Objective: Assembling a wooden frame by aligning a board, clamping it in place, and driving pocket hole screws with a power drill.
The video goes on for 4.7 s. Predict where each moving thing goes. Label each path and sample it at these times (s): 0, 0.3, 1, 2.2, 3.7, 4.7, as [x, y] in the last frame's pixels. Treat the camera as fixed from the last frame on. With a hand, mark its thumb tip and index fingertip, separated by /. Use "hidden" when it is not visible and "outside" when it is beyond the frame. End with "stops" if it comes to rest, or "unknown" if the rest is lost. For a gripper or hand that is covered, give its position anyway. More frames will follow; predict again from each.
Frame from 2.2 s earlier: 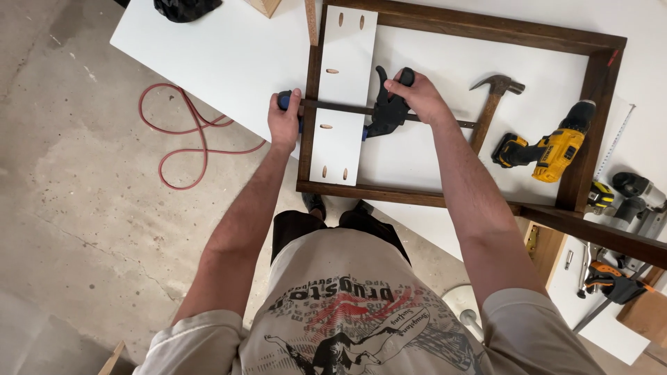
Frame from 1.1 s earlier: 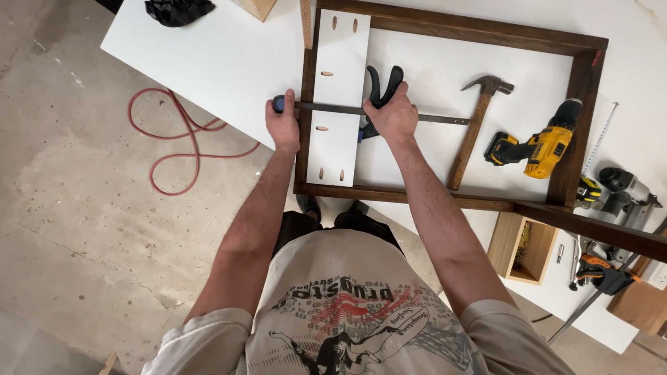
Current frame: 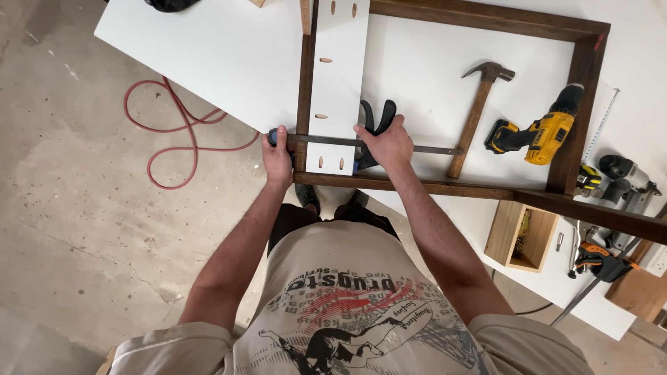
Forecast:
black and blue bar clamp: [362, 144] [364, 139] [369, 141] [371, 143] [377, 139] [377, 139]
wooden-handled claw hammer: [473, 117] [473, 117] [473, 117] [473, 117] [473, 117] [497, 103]
left hand: [280, 123]/[280, 136] [281, 121]/[281, 136] [284, 122]/[283, 138] [286, 131]/[276, 139] [331, 188]/[335, 177] [337, 185]/[350, 170]
right hand: [354, 127]/[393, 122] [358, 112]/[398, 108] [365, 108]/[382, 108] [383, 83]/[379, 90] [359, 187]/[351, 173] [487, 109]/[503, 107]

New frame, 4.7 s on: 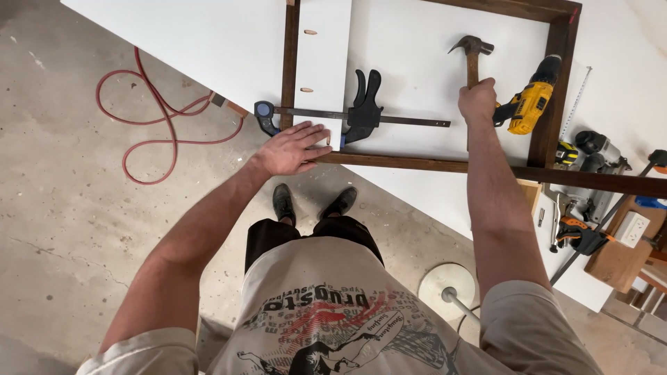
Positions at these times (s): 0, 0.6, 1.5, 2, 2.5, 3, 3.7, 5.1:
wooden-handled claw hammer: [473, 81] [352, 202] [345, 199] [374, 203] [450, 215] [466, 106] [450, 60] [448, 63]
left hand: [319, 163]/[332, 147] [316, 167]/[329, 149] [318, 167]/[326, 153] [329, 165]/[340, 152] [292, 163]/[301, 151] [289, 163]/[293, 151] [320, 170]/[322, 154] [339, 159]/[336, 146]
right hand: [463, 88]/[478, 86] [350, 203]/[345, 210] [344, 197]/[341, 208] [374, 205]/[367, 205] [438, 217]/[454, 215] [456, 115]/[471, 106] [447, 72]/[457, 60] [369, 55]/[355, 69]

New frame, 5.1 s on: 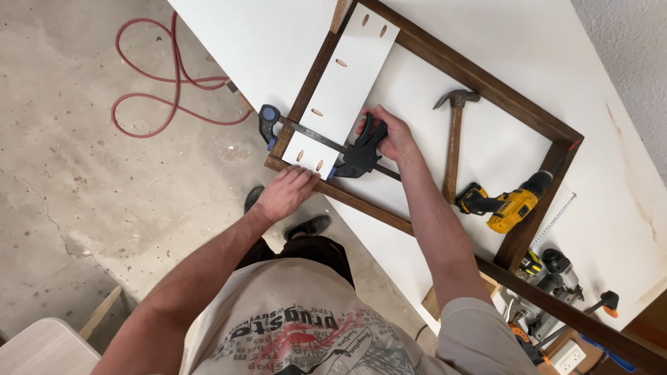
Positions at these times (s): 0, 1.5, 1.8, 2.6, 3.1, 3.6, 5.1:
yellow and black cordless drill: [510, 207] [510, 207] [510, 207] [510, 207] [510, 207] [505, 205] [446, 189]
small pocket hole screw: hidden hidden hidden [319, 75] hidden hidden [307, 106]
left hand: [315, 188]/[317, 174] outside outside [322, 66]/[329, 64] [335, 68]/[346, 66] [317, 101]/[321, 94] [304, 114]/[309, 104]
right hand: [380, 104]/[363, 111] [312, 129]/[307, 125] [301, 116]/[295, 115] [312, 118]/[308, 113] [361, 157]/[362, 153] [469, 185]/[487, 208] [408, 196]/[421, 204]

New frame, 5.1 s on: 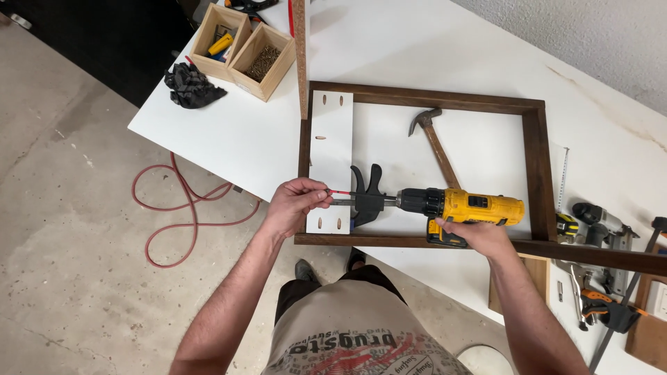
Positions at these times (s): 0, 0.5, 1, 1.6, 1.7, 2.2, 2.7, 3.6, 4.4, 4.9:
yellow and black cordless drill: [462, 207] [458, 190] [369, 123] [336, 129] [334, 129] [332, 132] [332, 134] stops
small pocket hole screw: [324, 191] [330, 220] [333, 213] [323, 224] [322, 223] [321, 225] [323, 227] [324, 228] hidden hidden
left hand: [324, 197]/[325, 188] [330, 223]/[331, 216] [334, 218]/[331, 211] [326, 222]/[324, 220] [325, 222]/[323, 221] [322, 240]/[313, 223] [318, 247]/[314, 231] [319, 248]/[311, 229] stops
right hand: [435, 223]/[448, 226] [438, 208]/[455, 203] [368, 158]/[381, 132] [345, 158]/[350, 139] stops

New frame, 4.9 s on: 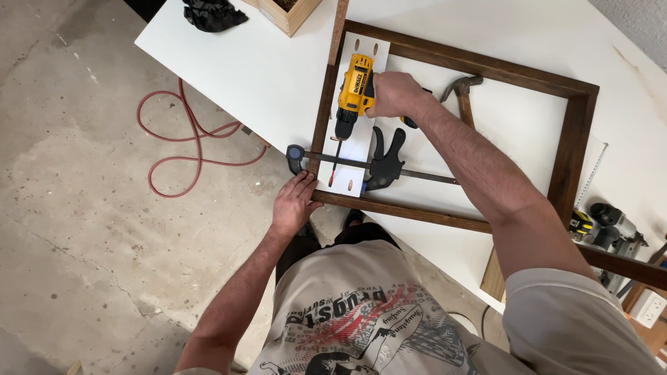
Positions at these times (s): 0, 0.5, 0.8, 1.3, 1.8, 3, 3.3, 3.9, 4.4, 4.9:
yellow and black cordless drill: [355, 89] [361, 87] [364, 93] [429, 85] [461, 99] [464, 103] [409, 94] [391, 87] [379, 88] [376, 92]
small pocket hole screw: hidden hidden hidden hidden hidden [356, 167] [354, 183] [351, 184] [351, 188] [351, 191]
left hand: [322, 204]/[317, 181] [322, 203]/[316, 180] [321, 204]/[322, 181] [330, 198]/[330, 189] [329, 118]/[329, 116] [357, 172]/[358, 159] [357, 184]/[356, 174] [353, 184]/[352, 176] [353, 207]/[349, 187] [344, 204]/[348, 195]
right hand: [366, 116]/[377, 98] [365, 121]/[376, 101] [366, 124]/[379, 104] [408, 112]/[431, 95] [437, 122]/[464, 111] [441, 134]/[468, 115] [410, 130]/[423, 104] [395, 123]/[408, 98] [387, 122]/[395, 97] [389, 118]/[395, 98]

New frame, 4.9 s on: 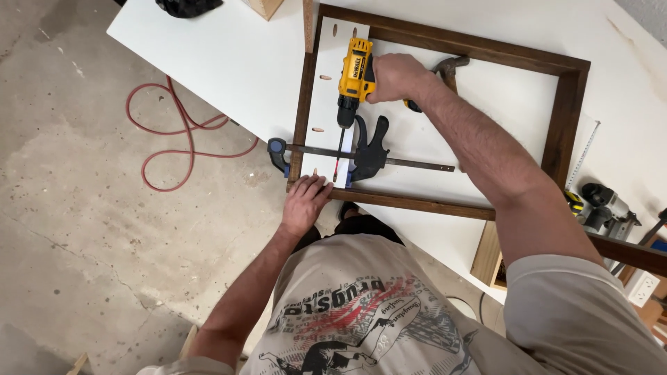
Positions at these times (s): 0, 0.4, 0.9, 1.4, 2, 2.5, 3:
right hand: [370, 102]/[376, 81] [374, 104]/[380, 84] [375, 107]/[380, 87] [374, 109]/[380, 89] [371, 113]/[376, 91] [376, 111]/[381, 93] [367, 122]/[388, 95]

